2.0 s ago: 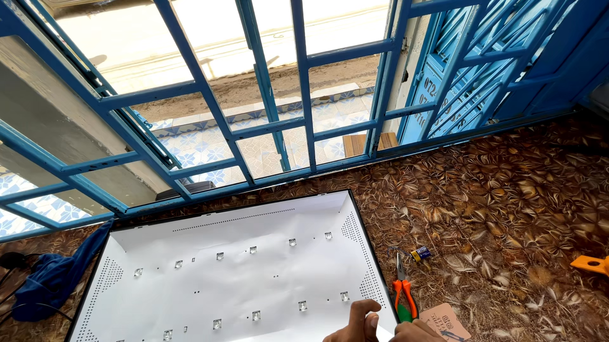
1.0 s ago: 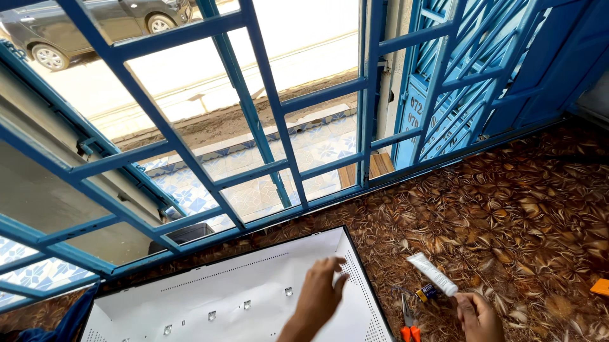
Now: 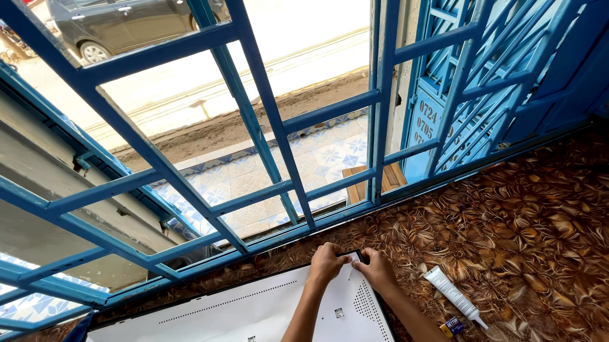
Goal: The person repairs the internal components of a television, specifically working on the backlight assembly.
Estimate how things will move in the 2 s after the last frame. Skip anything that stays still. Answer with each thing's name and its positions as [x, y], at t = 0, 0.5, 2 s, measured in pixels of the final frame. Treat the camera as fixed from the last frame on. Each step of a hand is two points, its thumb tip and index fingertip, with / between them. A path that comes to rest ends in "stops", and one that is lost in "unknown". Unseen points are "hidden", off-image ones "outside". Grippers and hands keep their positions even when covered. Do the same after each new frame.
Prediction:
left hand: [353, 258]/[344, 258] [348, 255]/[344, 245] outside

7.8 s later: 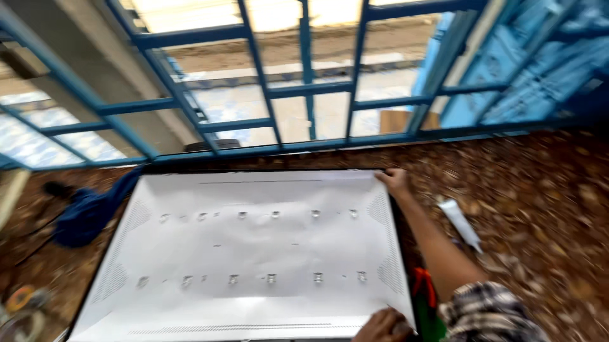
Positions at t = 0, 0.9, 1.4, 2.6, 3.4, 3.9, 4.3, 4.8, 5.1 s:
left hand: [414, 334]/[409, 329] outside/[413, 336] outside/[414, 340] outside/[415, 339] outside/[415, 338] outside/[416, 341] outside/[415, 341] outside/[415, 341] outside/[412, 335]
right hand: [374, 173]/[384, 171] [373, 174]/[387, 184] stops

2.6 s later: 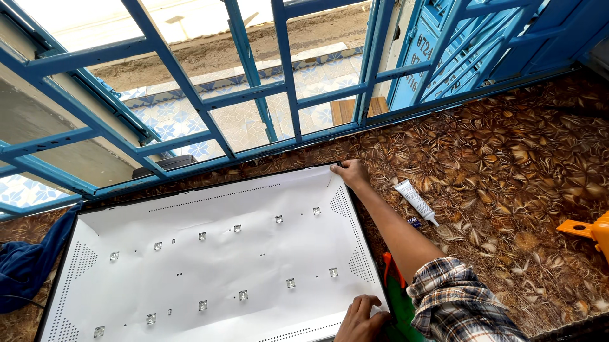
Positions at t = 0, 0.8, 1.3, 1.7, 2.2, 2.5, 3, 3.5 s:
left hand: [390, 327]/[391, 317] [395, 332]/[391, 317] [395, 335]/[392, 319] [391, 333]/[391, 320] [384, 331]/[390, 320] [371, 335]/[387, 314] [383, 336]/[393, 317] [388, 327]/[393, 319]

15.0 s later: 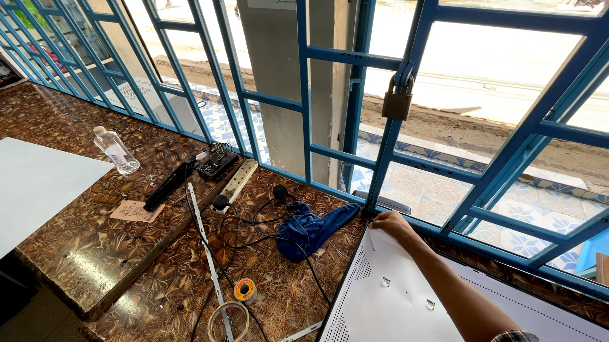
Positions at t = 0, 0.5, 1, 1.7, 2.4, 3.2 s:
right hand: [369, 225]/[369, 227] [369, 212]/[371, 222] [411, 200]/[390, 212] outside outside outside

